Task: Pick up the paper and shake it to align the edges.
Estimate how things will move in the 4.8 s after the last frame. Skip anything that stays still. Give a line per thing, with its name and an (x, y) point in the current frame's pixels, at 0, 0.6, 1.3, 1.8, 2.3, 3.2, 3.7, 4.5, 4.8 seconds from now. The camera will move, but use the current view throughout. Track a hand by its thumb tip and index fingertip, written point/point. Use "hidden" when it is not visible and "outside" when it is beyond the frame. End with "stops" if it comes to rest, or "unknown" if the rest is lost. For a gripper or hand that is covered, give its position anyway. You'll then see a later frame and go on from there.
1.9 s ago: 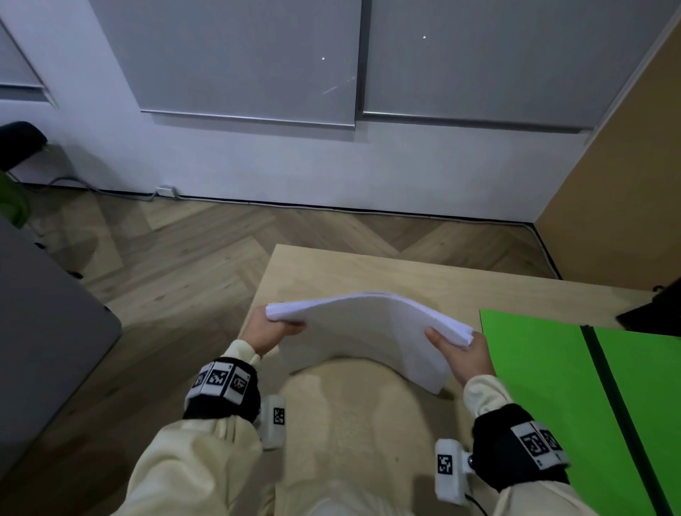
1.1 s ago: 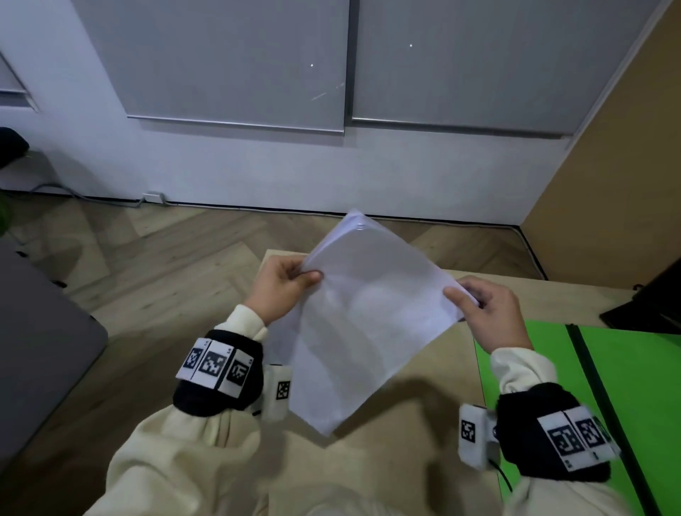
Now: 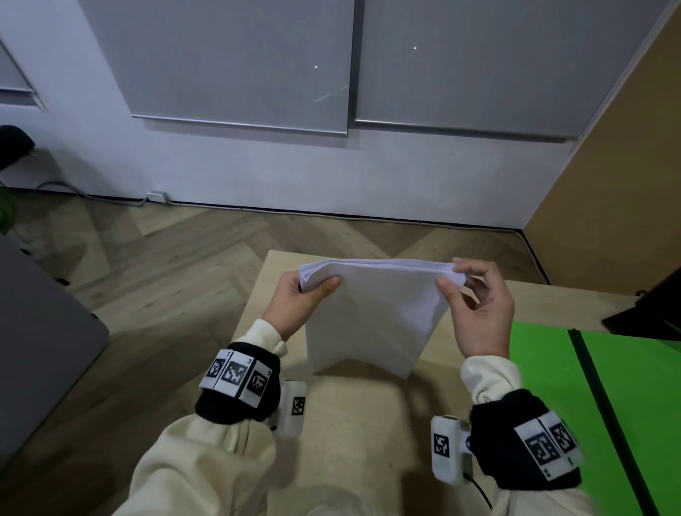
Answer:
stack of white paper: (372, 313) (374, 310) (374, 313) (374, 313) (373, 311) (373, 315) (373, 316) (386, 332) (391, 332)
left hand: (337, 279)/(342, 269) (337, 277)/(342, 271) (335, 278)/(341, 271) (335, 277)/(341, 271) (336, 277)/(341, 272) (336, 277)/(342, 268) (314, 247)/(321, 274) (357, 311)/(359, 291) (359, 325)/(360, 303)
right hand: (440, 281)/(458, 275) (450, 283)/(458, 273) (432, 286)/(453, 253) (445, 282)/(457, 264) (450, 283)/(455, 280) (431, 289)/(445, 287) (419, 287)/(416, 284) (419, 318)/(426, 308) (418, 325)/(430, 315)

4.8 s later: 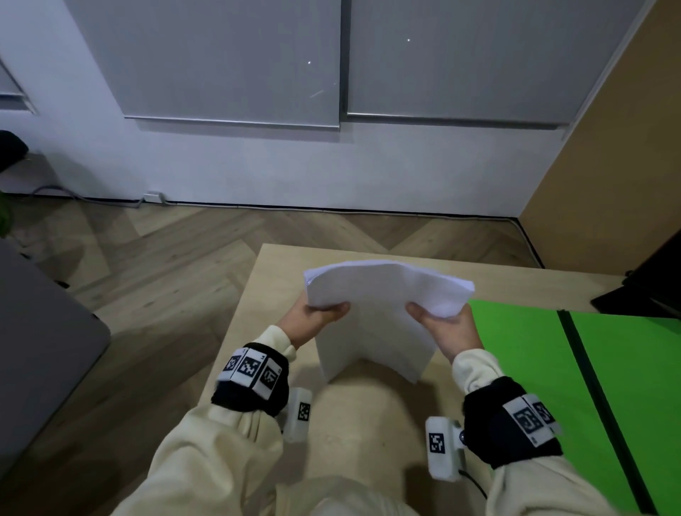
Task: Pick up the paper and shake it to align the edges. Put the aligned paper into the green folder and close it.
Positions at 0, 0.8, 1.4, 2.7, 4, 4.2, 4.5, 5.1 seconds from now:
stack of white paper: (379, 314) (404, 349) (509, 386) (544, 378) (472, 370) (474, 371) (495, 372) hidden
green folder: (594, 392) (594, 392) outside (612, 367) (537, 353) (567, 357) outside (583, 380)
left hand: (347, 308)/(348, 287) (380, 346)/(374, 341) (438, 389)/(442, 385) (426, 354)/(402, 323) (386, 340)/(373, 317) (398, 333)/(390, 324) (471, 342)/(452, 339) (448, 386)/(421, 376)
right hand: (405, 306)/(417, 297) (434, 350)/(435, 349) (550, 396)/(563, 396) (584, 387)/(598, 388) (509, 380)/(516, 379) (510, 381)/(517, 375) (514, 340)/(516, 337) (567, 400)/(556, 390)

